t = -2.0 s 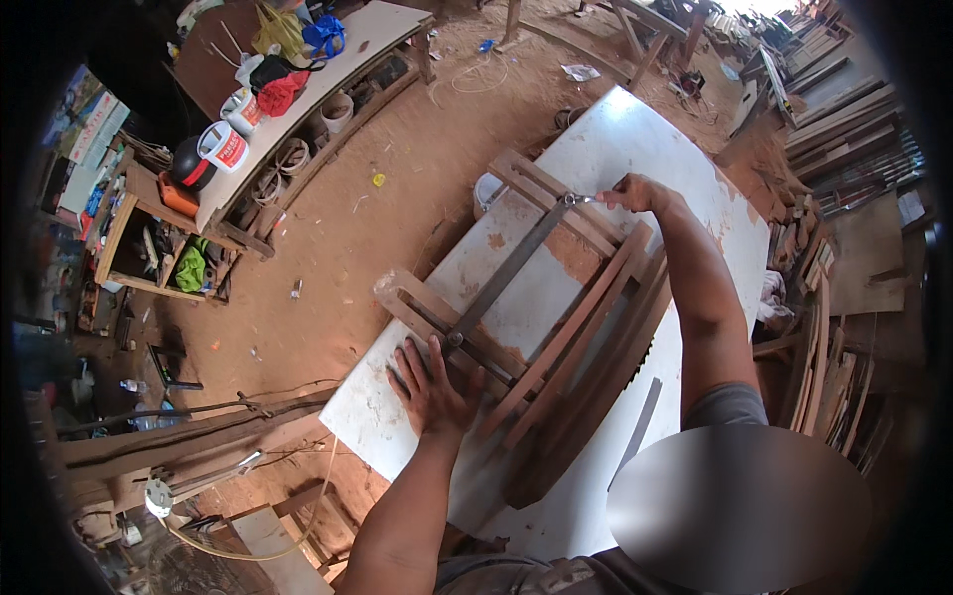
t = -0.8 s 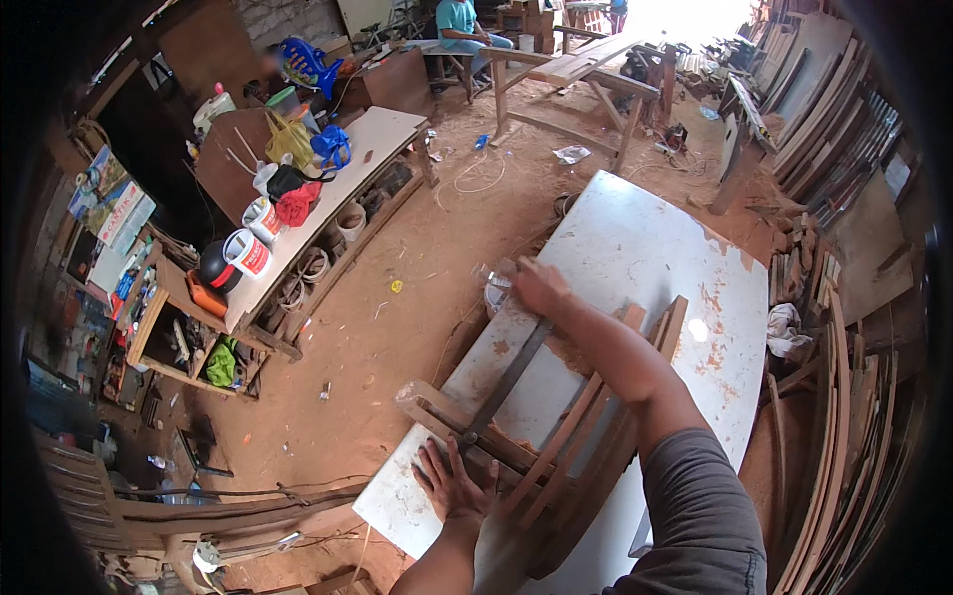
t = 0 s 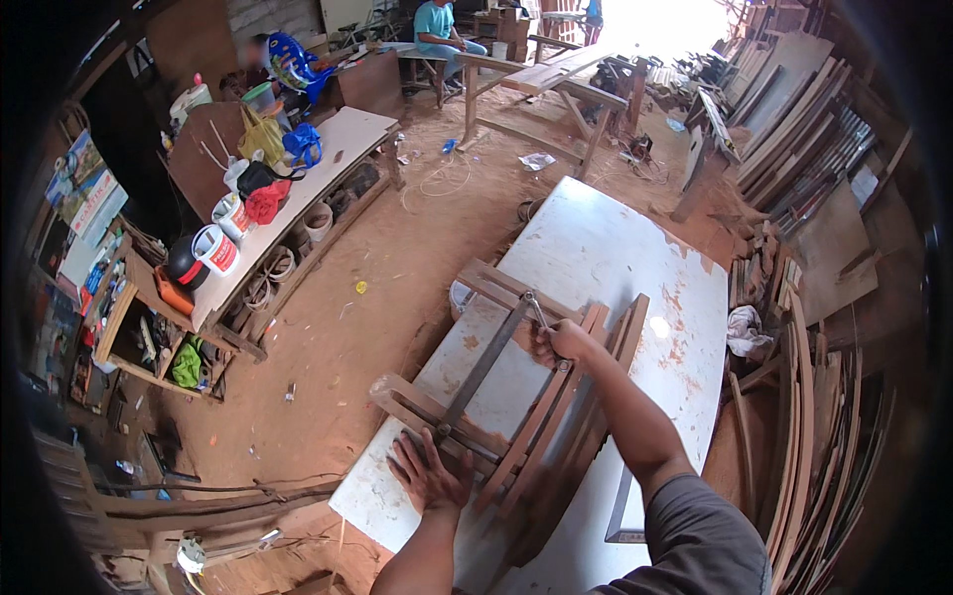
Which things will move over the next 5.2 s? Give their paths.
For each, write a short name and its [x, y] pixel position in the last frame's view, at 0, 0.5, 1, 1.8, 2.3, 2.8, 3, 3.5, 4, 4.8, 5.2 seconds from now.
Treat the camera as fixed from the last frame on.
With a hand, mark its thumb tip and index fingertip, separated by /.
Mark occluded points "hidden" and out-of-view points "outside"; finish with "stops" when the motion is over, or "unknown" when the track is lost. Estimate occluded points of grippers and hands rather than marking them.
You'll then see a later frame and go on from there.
silver wrench: [541, 317] [509, 300] [501, 406] stops
metal try square: [619, 506] [619, 506] [619, 506] [584, 526] [431, 488] stops
white plug with cream cable: [191, 555] [191, 555] [191, 555] [191, 555] [174, 567] [198, 527] [194, 513] [189, 519] [198, 561] stops
reddish wooden batten: [548, 428] [548, 428] [548, 428] [548, 428] [548, 428] [548, 428] [548, 428] [548, 428] [558, 437] [585, 539] [679, 575]
right hand: [540, 328]/[538, 344] [500, 291]/[478, 310] [478, 437]/[480, 421] [559, 565]/[572, 551] [428, 539]/[435, 518] [525, 581]/[524, 571] [533, 581]/[532, 574] [530, 584]/[529, 576] [532, 581]/[533, 577] [549, 570]/[546, 555] [641, 582]/[653, 547]

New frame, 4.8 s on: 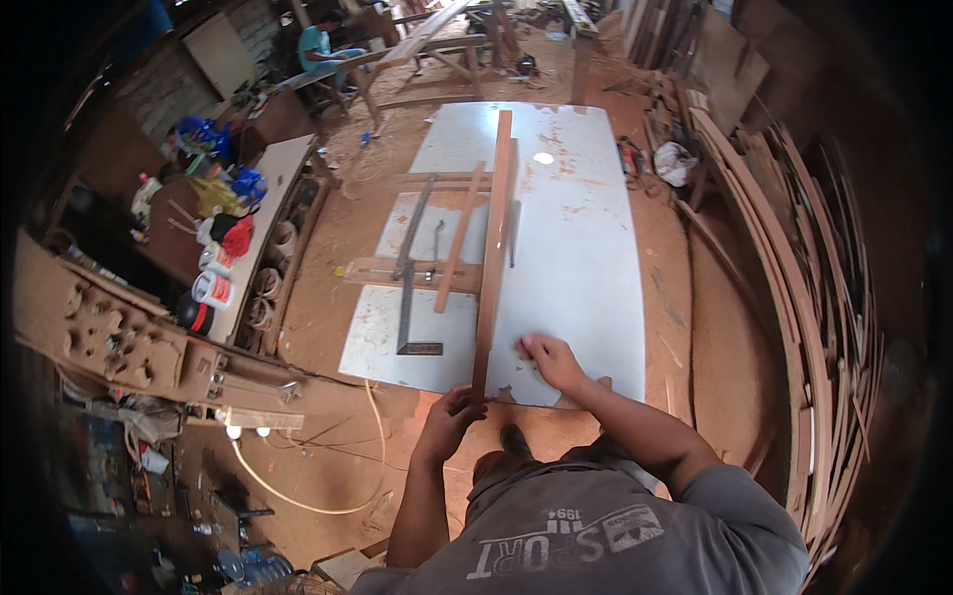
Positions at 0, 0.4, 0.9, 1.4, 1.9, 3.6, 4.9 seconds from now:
reddish wooden batten: [493, 260] [585, 265] [577, 330] [512, 391] [493, 364] [500, 318] [502, 287]
left hand: [478, 404]/[478, 391] [544, 428]/[533, 410] [564, 442]/[554, 434] [506, 488]/[500, 495] [484, 462]/[467, 452] [488, 416]/[487, 391] [496, 367]/[490, 359]
right hand: [521, 346]/[517, 340] [578, 294]/[577, 268] [572, 337]/[581, 310] [520, 397]/[527, 356] [496, 363]/[503, 332] [491, 378]/[504, 344] [498, 385]/[501, 346]

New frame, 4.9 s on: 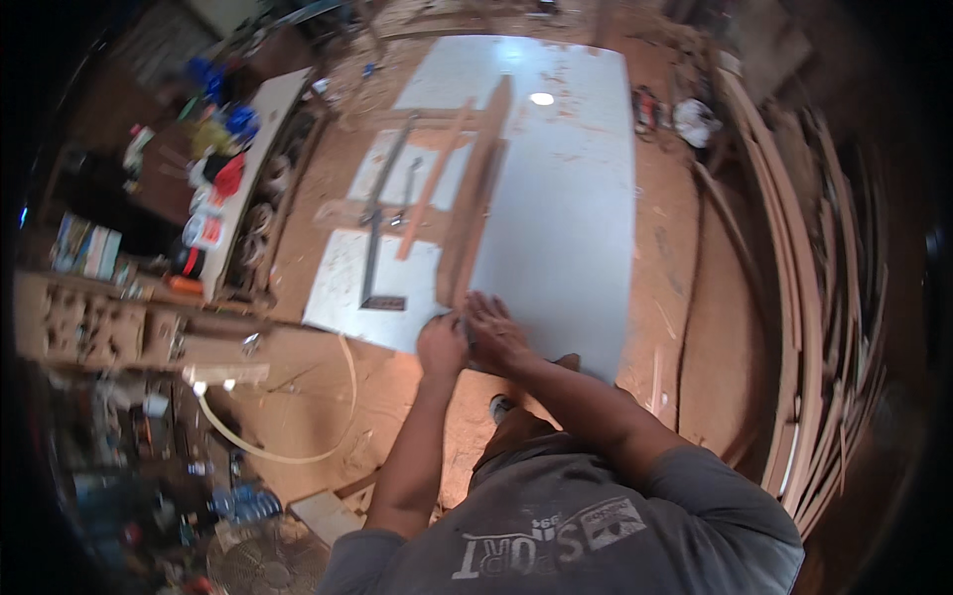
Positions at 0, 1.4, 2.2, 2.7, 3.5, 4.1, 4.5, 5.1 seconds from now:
reddish wooden batten: [476, 238] [469, 236] [474, 209] [475, 223] [470, 202] [447, 208] [468, 226] [480, 223]
thin wooden push stick: hidden hidden hidden [842, 458] [842, 458] [842, 420] [790, 332] [561, 322]
left hand: [461, 326]/[456, 315] [451, 321]/[440, 326] [484, 317]/[485, 316] [446, 325]/[450, 311] [433, 320]/[426, 305] [420, 311]/[418, 289] [447, 324]/[438, 312] [481, 322]/[465, 300]
right hand: [461, 345]/[469, 303] [587, 474]/[591, 473] [649, 426]/[652, 427] [592, 492]/[593, 494] [816, 454]/[813, 446] [810, 418]/[807, 409] [774, 378]/[753, 346] [578, 355]/[562, 349]

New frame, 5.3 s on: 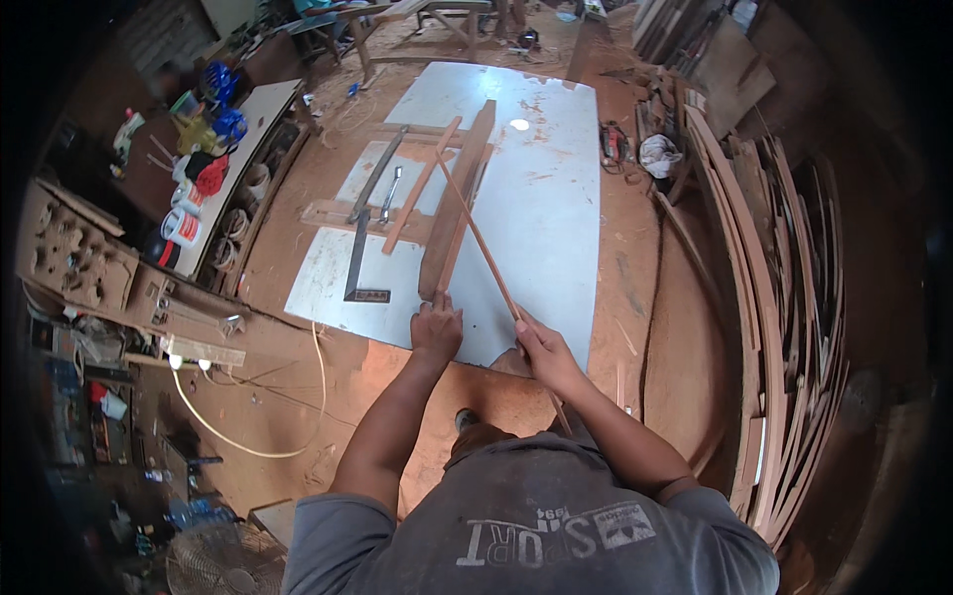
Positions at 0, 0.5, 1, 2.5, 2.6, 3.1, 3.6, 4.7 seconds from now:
reddish wooden batten: [463, 223] [466, 217] [477, 204] [477, 204] [477, 204] [477, 204] [493, 176] [503, 161]
thin wooden push stick: [505, 293] [446, 239] [451, 324] [411, 396] [411, 395] [418, 387] [421, 372] [426, 326]
left hand: [459, 314]/[444, 295] [459, 312]/[444, 288] [466, 331]/[457, 324] [411, 400]/[411, 383] [412, 396]/[412, 378] [424, 370]/[425, 357] [430, 341]/[428, 329] [433, 296]/[430, 289]
right hand: [516, 325]/[511, 306] [485, 318]/[483, 288] [495, 336]/[484, 315] [443, 292]/[455, 260] [445, 291]/[455, 260] [447, 290]/[454, 262] [476, 319]/[478, 294] [504, 330]/[506, 305]

